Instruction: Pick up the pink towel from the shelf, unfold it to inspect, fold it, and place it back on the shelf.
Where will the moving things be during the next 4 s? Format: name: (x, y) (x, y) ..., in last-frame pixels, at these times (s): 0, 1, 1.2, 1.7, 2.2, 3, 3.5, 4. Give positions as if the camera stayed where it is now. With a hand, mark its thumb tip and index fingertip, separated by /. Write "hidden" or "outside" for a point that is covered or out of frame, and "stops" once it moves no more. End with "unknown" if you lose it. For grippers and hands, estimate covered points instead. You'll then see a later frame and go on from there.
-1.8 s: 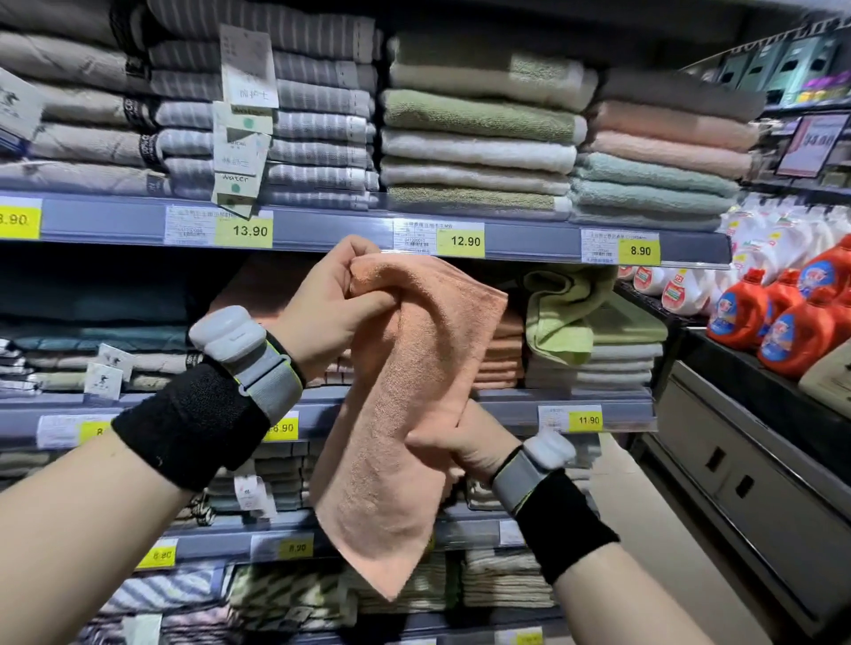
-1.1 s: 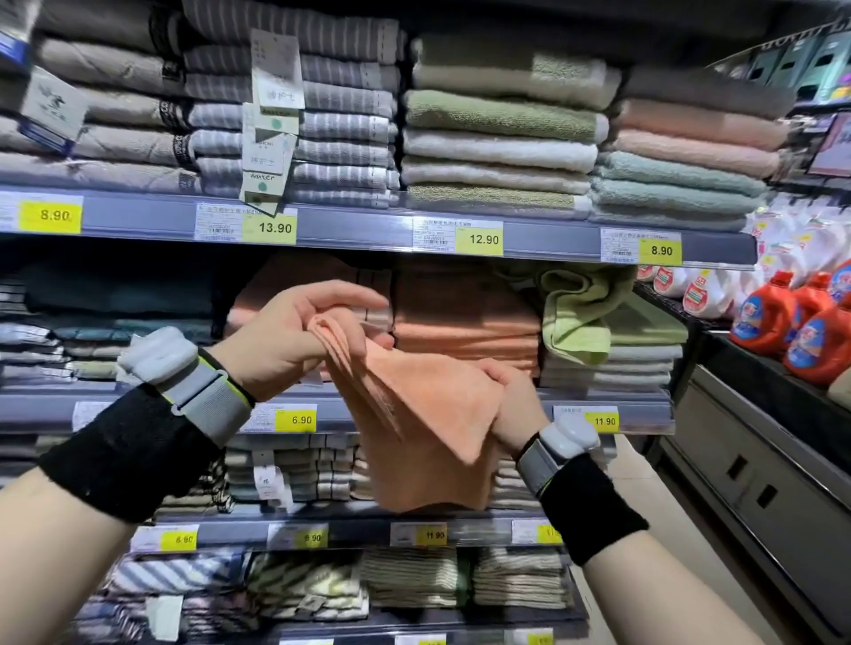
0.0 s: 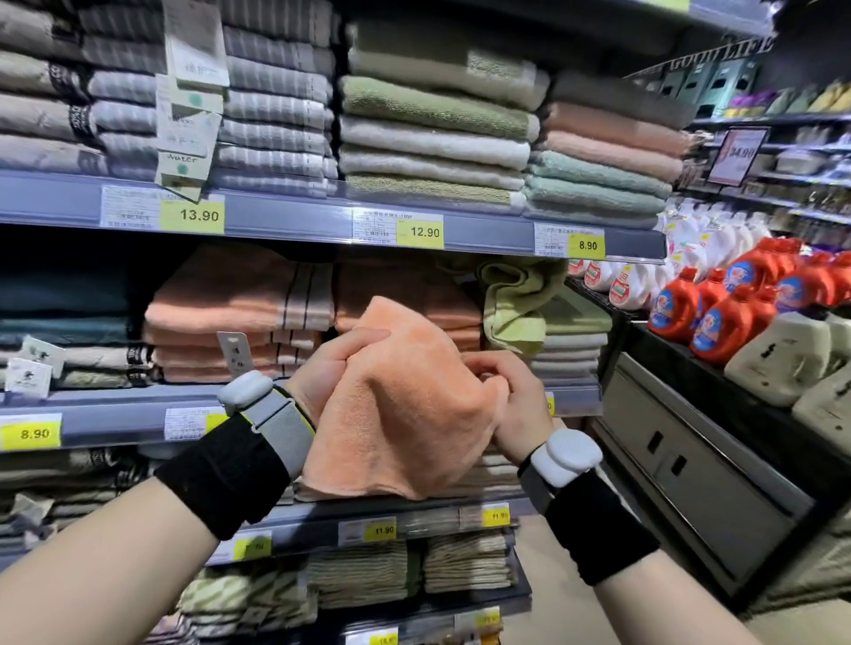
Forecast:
pink towel: (403, 406) (465, 435) (410, 431) (446, 428) (455, 388) (420, 307) (397, 283) (405, 292)
left hand: (391, 341)/(405, 356) (425, 381)/(418, 346) (427, 370)/(429, 349) (425, 497)/(444, 465) (406, 370)/(433, 384) (344, 263)/(357, 263) unknown
right hand: (467, 388)/(459, 365) (524, 377)/(523, 365) (526, 369)/(525, 416) (456, 401)/(435, 406) (500, 357)/(478, 338) (479, 284)/(461, 266) (443, 271)/(459, 272) (433, 289)/(435, 285)

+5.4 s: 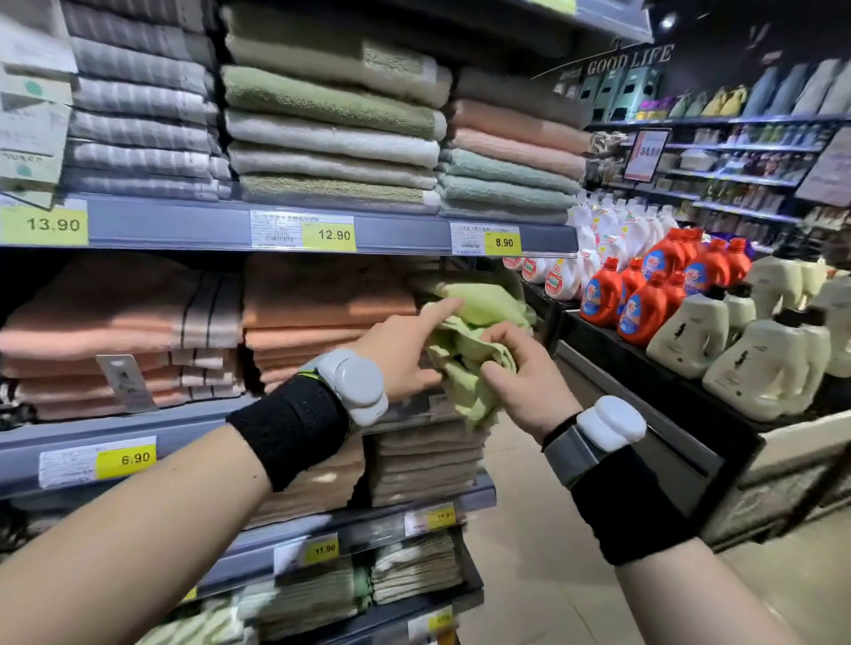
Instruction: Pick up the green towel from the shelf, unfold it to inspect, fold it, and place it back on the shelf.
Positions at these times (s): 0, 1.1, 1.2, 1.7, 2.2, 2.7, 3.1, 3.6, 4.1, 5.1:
light green towel: (472, 346) (283, 462) (276, 459) (308, 495) (275, 507) (310, 559) (320, 530) (331, 502) (411, 516) (322, 544)
left hand: (445, 371)/(461, 321) (288, 413)/(293, 405) (280, 410)/(273, 417) (272, 432)/(279, 394) (271, 408)/(282, 450) (328, 481)/(332, 464) (332, 459)/(353, 400) (353, 379)/(348, 385) (358, 441)/(334, 413) (268, 476)/(225, 457)
right hand: (478, 371)/(477, 356) (338, 457)/(339, 438) (329, 452)/(331, 438) (353, 426)/(348, 396) (373, 447)/(376, 436) (380, 453)/(377, 444) (361, 438)/(363, 426) (362, 457)/(371, 452) (438, 405)/(456, 423) (462, 431)/(464, 435)

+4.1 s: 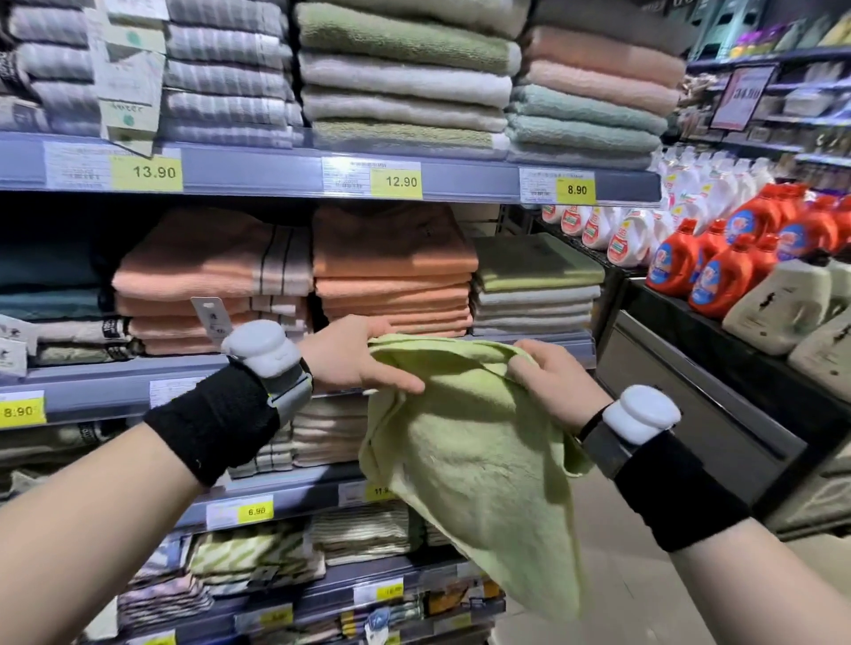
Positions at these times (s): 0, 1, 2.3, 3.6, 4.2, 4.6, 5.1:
light green towel: (476, 452) (393, 471) (433, 503) (450, 457) (454, 413) (437, 397) (527, 429)
left hand: (420, 386)/(395, 361) (338, 413)/(300, 393) (410, 374)/(395, 403) (404, 416)/(363, 394) (431, 312)/(413, 286) (406, 337)/(392, 312) (452, 383)/(463, 381)
right hand: (499, 357)/(516, 376) (521, 385)/(523, 389) (448, 396)/(442, 388) (472, 386)/(477, 364) (458, 452)/(454, 422) (483, 413)/(482, 394) (523, 374)/(548, 362)

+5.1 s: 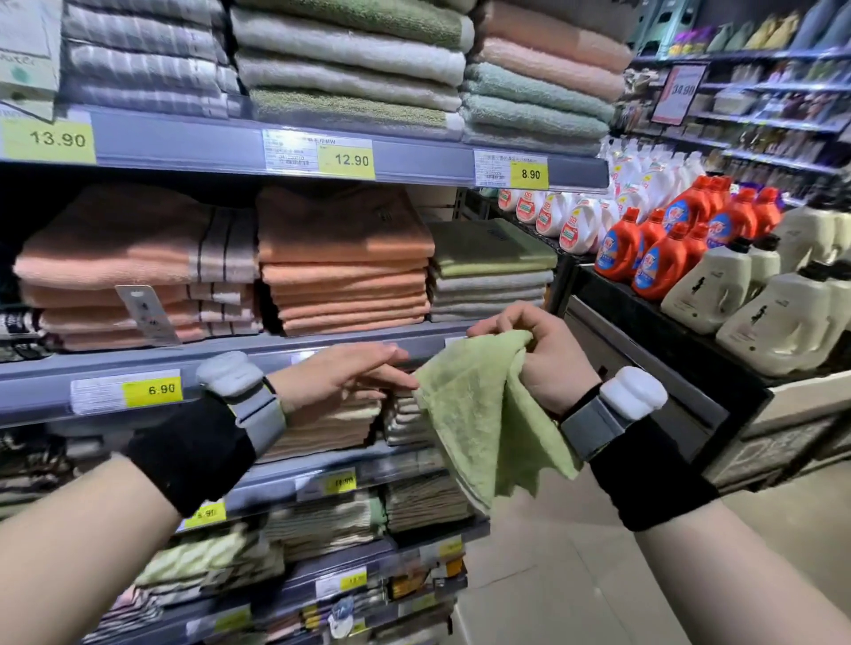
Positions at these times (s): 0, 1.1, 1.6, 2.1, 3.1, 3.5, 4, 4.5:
light green towel: (485, 412) (481, 427) (462, 417) (461, 425) (500, 362) (525, 268) (510, 250) (497, 235)
left hand: (410, 370)/(422, 368) (433, 413)/(444, 354) (413, 371)/(399, 358) (424, 414)/(407, 414) (472, 334)/(478, 311) (488, 211)/(474, 241) unknown
right hand: (482, 358)/(506, 346) (519, 382)/(522, 368) (541, 387)/(548, 383) (482, 406)/(469, 404) (585, 373)/(557, 358) (581, 254)/(565, 245) unknown

